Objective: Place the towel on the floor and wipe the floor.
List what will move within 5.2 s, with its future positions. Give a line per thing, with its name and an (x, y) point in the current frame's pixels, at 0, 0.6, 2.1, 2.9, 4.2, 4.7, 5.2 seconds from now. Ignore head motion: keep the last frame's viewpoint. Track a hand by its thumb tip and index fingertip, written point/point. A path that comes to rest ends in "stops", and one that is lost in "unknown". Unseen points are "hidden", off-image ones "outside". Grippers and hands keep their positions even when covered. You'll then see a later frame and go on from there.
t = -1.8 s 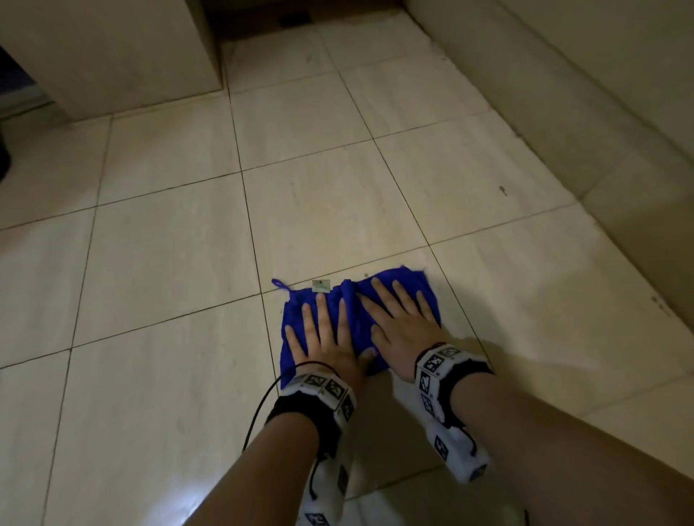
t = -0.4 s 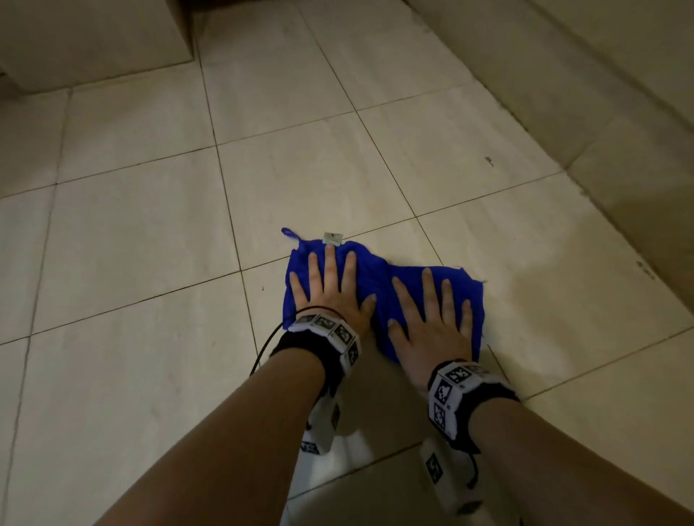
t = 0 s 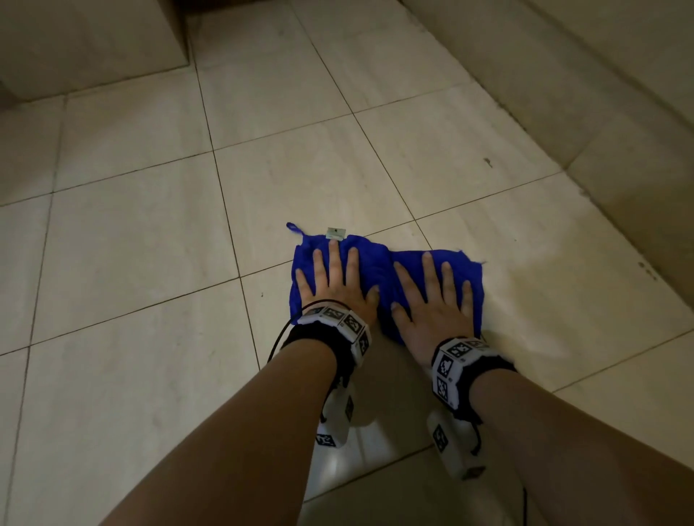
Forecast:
blue towel: (386, 286) (372, 350) (357, 327) (275, 473) (476, 351) (482, 340) (476, 326)
left hand: (376, 286)/(351, 246) (367, 369)/(341, 319) (344, 338)/(313, 295) (265, 493)/(239, 424) (470, 363)/(428, 321) (476, 334)/(435, 294) (492, 336)/(438, 301)
right hand: (392, 301)/(402, 261) (390, 361)/(401, 311) (369, 320)/(378, 275) (291, 483)/(296, 416) (501, 339)/(510, 294) (495, 330)/(508, 293) (497, 311)/(498, 292)

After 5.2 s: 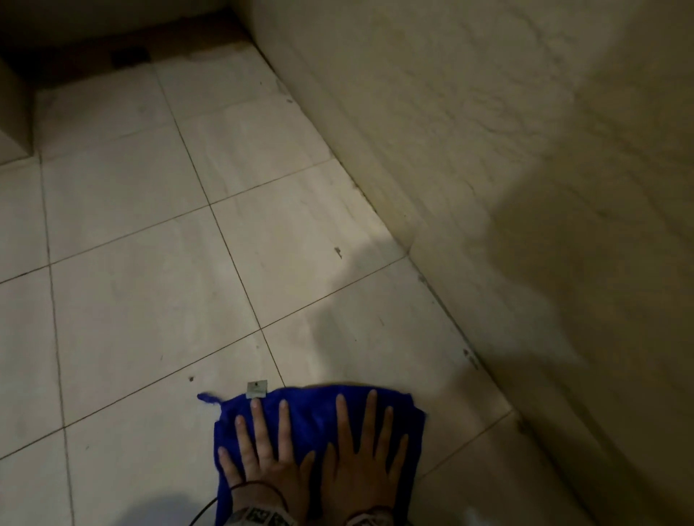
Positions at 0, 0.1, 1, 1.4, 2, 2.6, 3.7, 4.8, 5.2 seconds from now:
blue towel: (316, 442) (321, 437) (399, 314) (407, 317) (441, 364) (359, 375) (424, 344) (430, 361) (422, 341)
left hand: (328, 453)/(289, 410) (325, 426)/(284, 378) (400, 312)/(402, 271) (409, 308)/(411, 271) (444, 356)/(443, 311) (357, 356)/(358, 310) (428, 324)/(427, 287) (431, 348)/(441, 310) (421, 325)/(427, 287)
right hand: (330, 429)/(343, 397) (331, 428)/(344, 396) (400, 337)/(417, 313) (406, 332)/(421, 319) (436, 388)/(461, 364) (368, 388)/(390, 375) (429, 370)/(448, 337) (419, 374)/(451, 351) (419, 365)/(442, 333)

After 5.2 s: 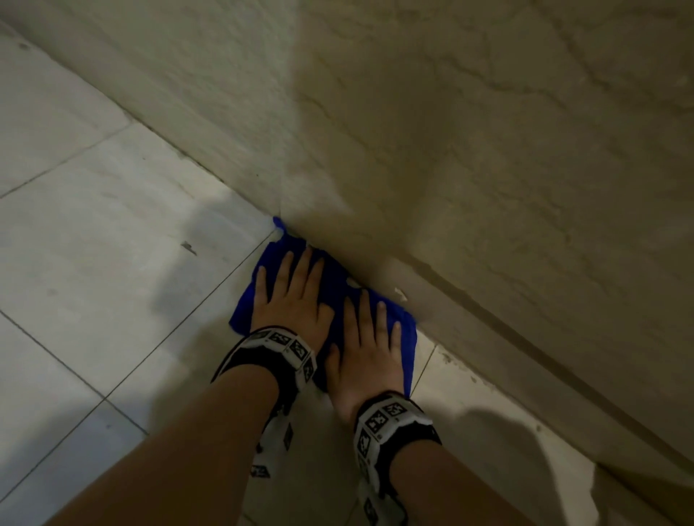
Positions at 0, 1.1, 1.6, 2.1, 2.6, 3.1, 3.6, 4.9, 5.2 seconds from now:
blue towel: (331, 314) (357, 388) (254, 468) (263, 484) (265, 475) outside outside (471, 495) outside
left hand: (324, 298)/(317, 252) (352, 390)/(346, 348) (239, 460)/(206, 408) (253, 475)/(220, 416) (253, 461)/(228, 409) outside/(248, 481) outside/(251, 500) (458, 500)/(444, 429) outside/(400, 503)
right hand: (335, 345)/(348, 298) (341, 426)/(373, 371) (250, 509)/(271, 429) (244, 518)/(279, 440) (250, 514)/(284, 435) outside/(323, 516) outside/(322, 518) outside/(525, 493) outside

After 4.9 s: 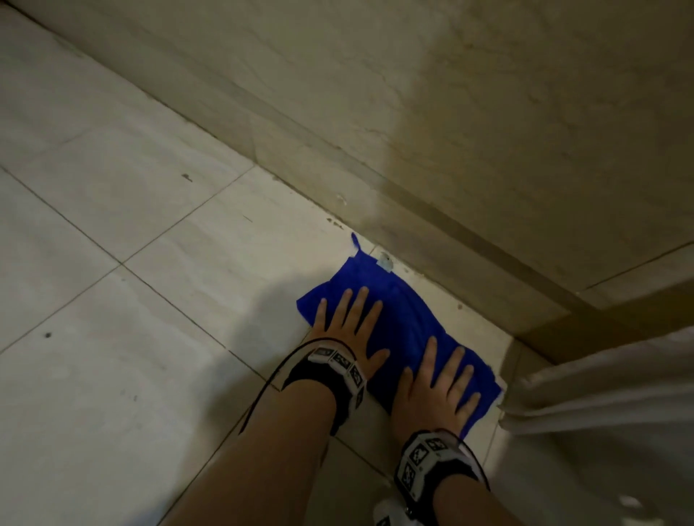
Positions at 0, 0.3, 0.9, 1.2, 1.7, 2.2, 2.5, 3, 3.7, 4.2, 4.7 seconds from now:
blue towel: (398, 344) (361, 395) (370, 390) (421, 355) (439, 322) (348, 317) (330, 361) (306, 445) (331, 420) (405, 343) (426, 314)
left hand: (387, 348)/(378, 298) (344, 398)/(336, 339) (354, 395)/(345, 341) (411, 360)/(407, 313) (432, 326)/(428, 289) (338, 330)/(328, 285) (320, 374)/(306, 320) (300, 455)/(284, 391) (324, 423)/(310, 362) (398, 346)/(383, 297) (422, 312)/(407, 270)
right hand: (409, 367)/(440, 339) (368, 421)/(409, 392) (382, 410)/(414, 375) (426, 369)/(449, 340) (444, 333)/(465, 310) (358, 335)/(381, 301) (345, 386)/(371, 348) (316, 467)/(351, 427) (336, 449)/(368, 410) (423, 367)/(445, 336) (445, 336)/(466, 311)

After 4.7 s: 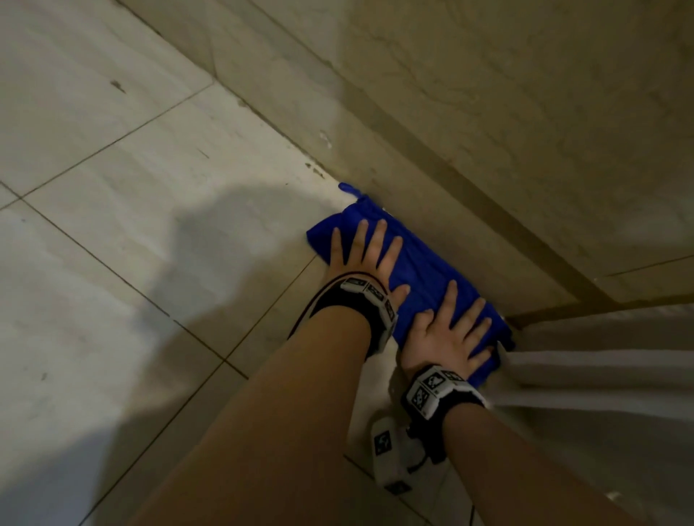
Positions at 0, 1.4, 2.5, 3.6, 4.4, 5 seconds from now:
blue towel: (412, 285) (338, 375) outside (207, 466) outside outside
left hand: (408, 283)/(395, 234) (332, 378)/(325, 314) outside (211, 470)/(158, 427) outside outside
right hand: (430, 311)/(456, 284) (359, 423)/(393, 387) outside/(314, 522) (221, 501)/(237, 412) outside outside

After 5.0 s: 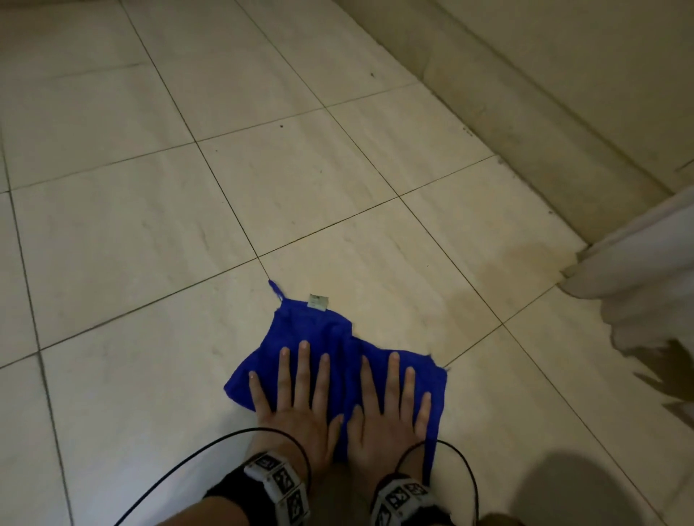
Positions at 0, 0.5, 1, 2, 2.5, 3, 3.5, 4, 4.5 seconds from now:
blue towel: (342, 390) (396, 328) (413, 302) (248, 367) (215, 430) (221, 438) (218, 431) (223, 365) (216, 368)
left hand: (339, 418)/(320, 372) (394, 339)/(364, 293) (408, 303)/(387, 259) (235, 407)/(217, 339) (98, 487)/(130, 397) (197, 449)/(184, 406) (200, 452)/(188, 402) (202, 387)/(195, 344) (222, 380)/(184, 342)
right hand: (353, 411)/(369, 359) (417, 334)/(434, 300) (438, 306)/(449, 277) (274, 364)/(290, 342) (224, 430)/(245, 374) (246, 446)/(259, 398) (243, 427)/(251, 380) (236, 366)/(235, 323) (236, 368)/(230, 326)

